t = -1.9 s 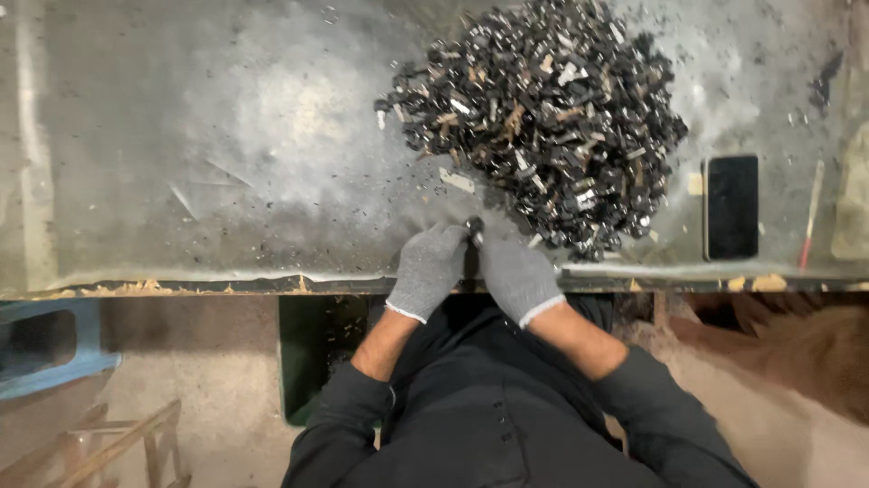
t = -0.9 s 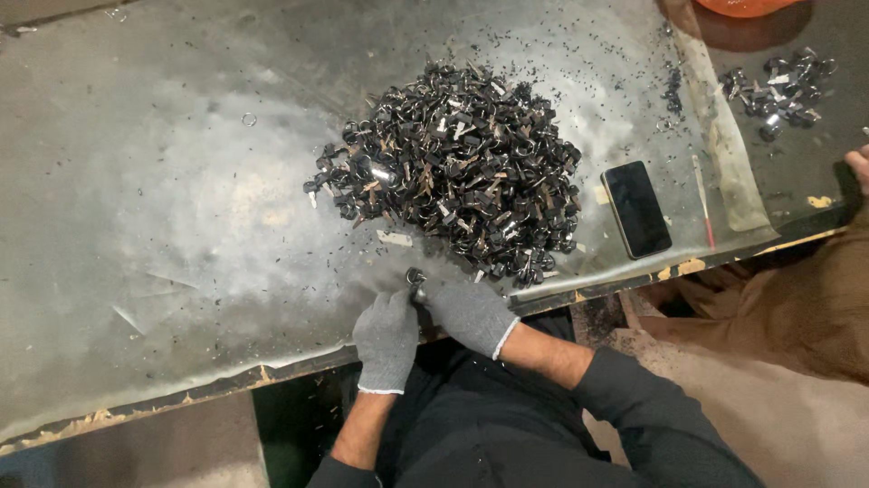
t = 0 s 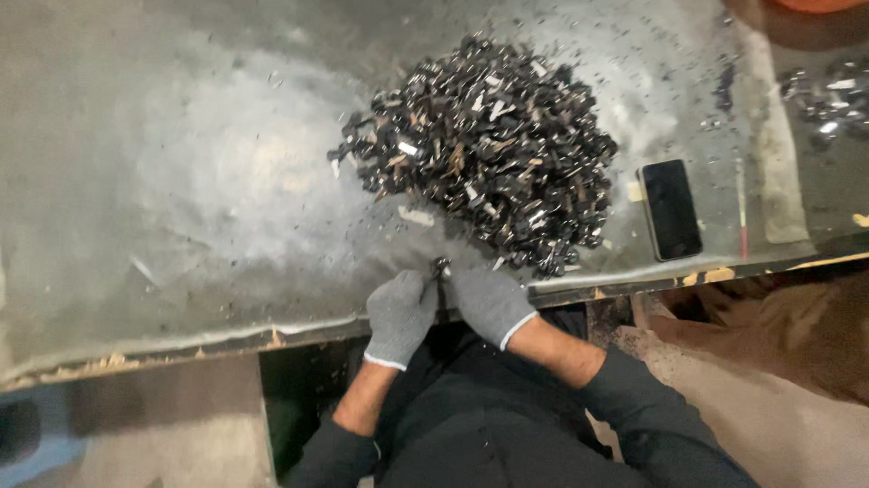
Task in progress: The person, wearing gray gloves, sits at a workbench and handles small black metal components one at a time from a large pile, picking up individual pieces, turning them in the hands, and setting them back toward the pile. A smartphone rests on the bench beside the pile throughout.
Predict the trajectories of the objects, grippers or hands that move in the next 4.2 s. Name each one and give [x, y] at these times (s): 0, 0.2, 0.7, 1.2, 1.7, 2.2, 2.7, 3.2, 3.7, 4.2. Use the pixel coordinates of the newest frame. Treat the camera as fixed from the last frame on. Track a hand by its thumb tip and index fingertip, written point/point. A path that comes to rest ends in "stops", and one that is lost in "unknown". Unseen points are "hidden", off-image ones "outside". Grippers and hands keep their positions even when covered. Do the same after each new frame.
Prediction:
black-headed keys on a ring: [440, 267] [436, 263] [448, 263] [434, 258] [446, 259] [432, 254] [433, 256] [441, 265] [407, 301] hidden
black-headed keys on a ring: [335, 156] [335, 156] [335, 156] [335, 156] [335, 156] [335, 156] [335, 156] [335, 156] [335, 156] [358, 191]
small metal trimming blade: [448, 274] [462, 275] [444, 293] [447, 266] [449, 264] [450, 262] [454, 257] [446, 280] [456, 280] [454, 283]
left hand: [434, 282]/[424, 288] [444, 312]/[439, 293] [432, 268]/[437, 253] [430, 278]/[432, 262] [431, 280]/[434, 265] [424, 280]/[416, 248] [427, 283]/[410, 253] [430, 287]/[430, 279] [380, 313]/[380, 308] [374, 194]/[368, 183]
right hand: [459, 277]/[459, 256] [459, 288]/[461, 258] [452, 297]/[459, 285] [448, 280]/[456, 264] [458, 275]/[463, 260] [445, 282]/[444, 267] [452, 274]/[453, 246] [462, 289]/[463, 267] [457, 293]/[460, 256] [460, 300]/[463, 275]

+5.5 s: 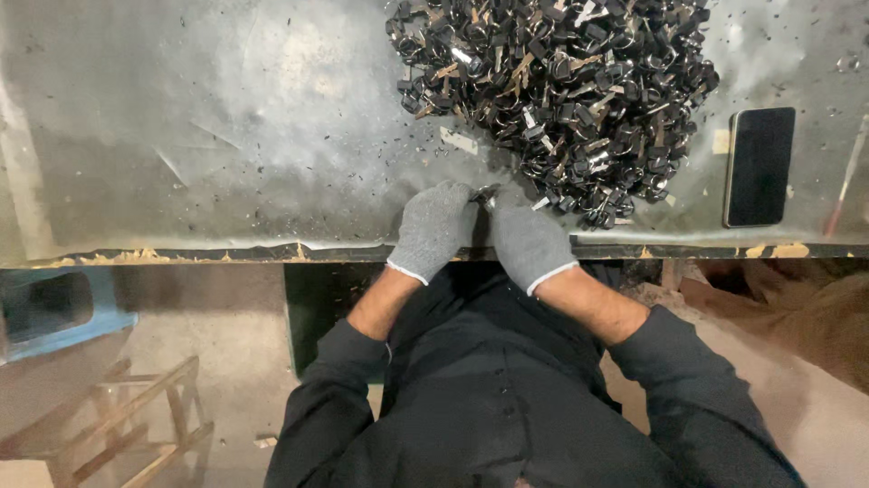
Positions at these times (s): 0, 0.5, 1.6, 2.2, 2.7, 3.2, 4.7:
small metal trimming blade: [492, 203] hidden [500, 197] [488, 206] [485, 199] [491, 215] [496, 228]
left hand: [472, 210]/[465, 202] [468, 203]/[470, 184] [475, 210]/[470, 194] [472, 213]/[470, 205] [460, 211]/[464, 187] [463, 221]/[461, 208] [489, 195]/[487, 176]
right hand: [498, 213]/[510, 207] [506, 212]/[509, 201] [499, 217]/[512, 200] [496, 214]/[507, 205] [499, 216]/[500, 195] [496, 228]/[504, 211] [500, 241]/[510, 222]

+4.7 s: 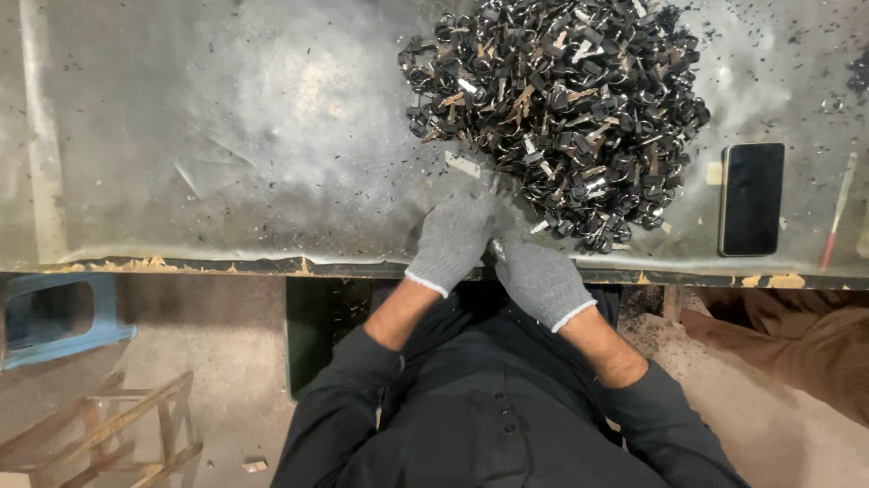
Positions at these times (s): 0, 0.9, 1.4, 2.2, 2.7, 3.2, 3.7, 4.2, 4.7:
small metal trimming blade: [497, 249] [487, 227] [487, 225] [478, 230] [484, 238] [485, 242] [493, 250] [495, 232] hidden
left hand: [491, 217]/[489, 200] [469, 233]/[471, 219] [469, 232]/[472, 219] [461, 237]/[463, 210] [464, 245]/[461, 241] [468, 249]/[465, 247] [449, 235]/[463, 205] [465, 223]/[459, 204] [462, 221]/[461, 217]
right hand: [501, 263]/[510, 244] [488, 241]/[497, 231] [499, 234]/[507, 224] [482, 244]/[490, 231] [497, 251]/[504, 236] [487, 252]/[499, 239] [492, 260]/[501, 231] [496, 242]/[510, 218] [496, 221]/[497, 195]

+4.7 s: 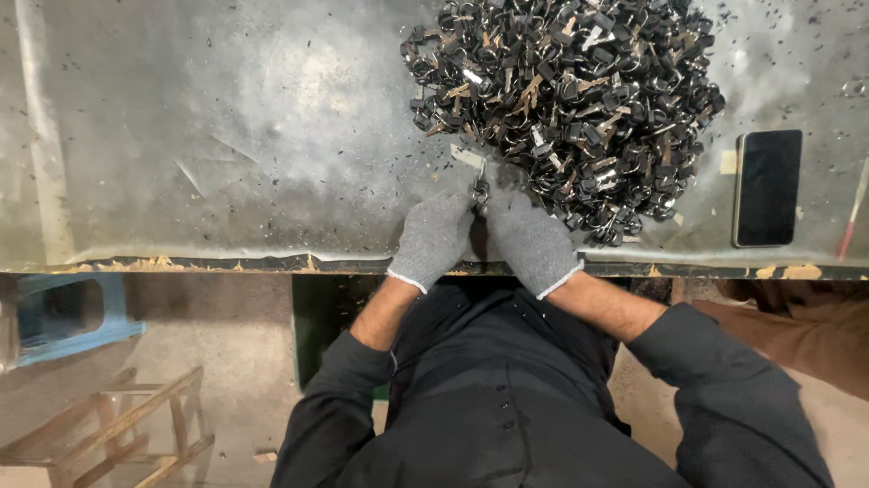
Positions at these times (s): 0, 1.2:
right hand: [503, 214]/[504, 188] [508, 227]/[509, 206]

